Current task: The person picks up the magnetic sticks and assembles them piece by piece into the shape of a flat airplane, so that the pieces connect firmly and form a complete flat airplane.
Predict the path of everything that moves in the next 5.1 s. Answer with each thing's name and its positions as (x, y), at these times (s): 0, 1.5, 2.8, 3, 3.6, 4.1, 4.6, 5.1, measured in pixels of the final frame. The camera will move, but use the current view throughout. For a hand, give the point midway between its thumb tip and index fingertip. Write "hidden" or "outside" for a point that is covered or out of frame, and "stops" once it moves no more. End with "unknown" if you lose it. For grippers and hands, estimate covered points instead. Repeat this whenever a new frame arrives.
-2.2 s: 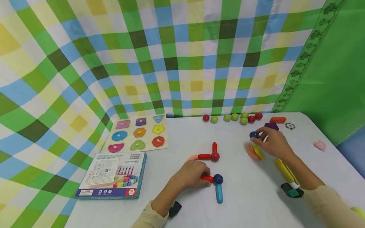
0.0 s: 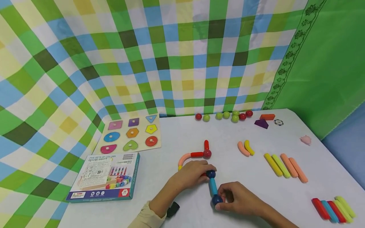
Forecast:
magnetic stick and ball assembly: (203, 170) (201, 169) (198, 164) (198, 164) (199, 166) stops
dark blue magnetic ball: (217, 200) (212, 203) (207, 192) (207, 193) (208, 197) stops
curved pink magnetic stick: (242, 149) (242, 149) (227, 187) (224, 194) (221, 203) stops
left hand: (216, 176) (215, 178) (209, 180) (209, 180) (211, 184) stops
right hand: (220, 203) (246, 151) (232, 189) (229, 196) (227, 204) (229, 201) (230, 200) (240, 159)

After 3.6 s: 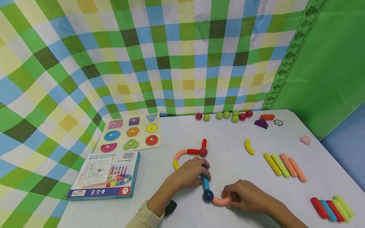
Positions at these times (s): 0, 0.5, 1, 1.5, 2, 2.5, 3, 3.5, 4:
green magnetic ball: (235, 118) (235, 118) (235, 118) (235, 118) (235, 118) (235, 119) (232, 130) (238, 169) (235, 189)
left hand: (211, 183) (211, 184) (212, 184) (211, 184) (211, 185) (212, 184) (211, 184) (217, 190) (222, 204)
right hand: (227, 203) (229, 200) (230, 199) (240, 159) (239, 119) (237, 120) (233, 131) (239, 171) (237, 190)

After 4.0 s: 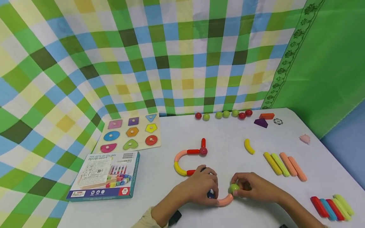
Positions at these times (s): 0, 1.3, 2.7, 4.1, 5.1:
dark blue magnetic ball: (210, 195) (201, 201) stops
green magnetic ball: (234, 189) (225, 196) stops
long yellow magnetic stick: (273, 163) (273, 163) (273, 163) (268, 163) (225, 178)
left hand: (221, 204) (211, 176) stops
right hand: (236, 189) (228, 196) (264, 153) (272, 168) (228, 180)

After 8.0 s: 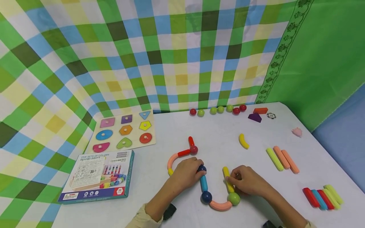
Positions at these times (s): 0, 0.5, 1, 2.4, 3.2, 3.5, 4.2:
short red magnetic stick: (311, 197) (311, 197) (311, 197) (310, 196) (219, 162) (213, 165) (213, 168)
right hand: (232, 182) (262, 148) (289, 160) (312, 202) (221, 165) (214, 168) (215, 169)

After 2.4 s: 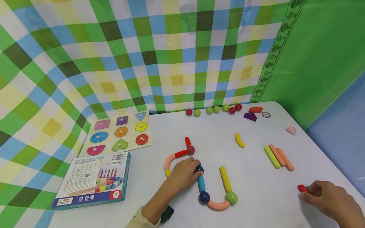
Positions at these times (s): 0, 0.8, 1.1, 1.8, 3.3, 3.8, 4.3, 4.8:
short red magnetic stick: (305, 193) (216, 162) (210, 166) stops
red magnetic ball: (232, 110) (232, 110) (232, 110) (232, 110) (227, 131) (220, 158) stops
right hand: (307, 199) (218, 165) (211, 168) (213, 169) (228, 133) (222, 160) (222, 162) (223, 163)

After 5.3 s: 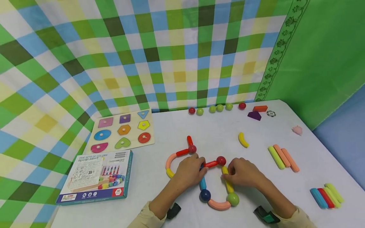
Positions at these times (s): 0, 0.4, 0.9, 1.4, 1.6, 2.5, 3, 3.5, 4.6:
long yellow magnetic stick: (228, 180) (227, 180) (226, 187) stops
red magnetic ball: (221, 161) (221, 161) (223, 165) (223, 168) stops
long lime green magnetic stick: (277, 158) (277, 158) (277, 158) (277, 158) (277, 158) (276, 157) (272, 157) (270, 156) (268, 155)
left hand: (209, 168) (209, 169) (209, 170) (209, 172) (209, 172) (209, 172) (209, 172) (202, 163) (194, 153)
right hand: (229, 178) (229, 175) (222, 168) (237, 156) (252, 149) (278, 156) (274, 157) (272, 157) (270, 156)

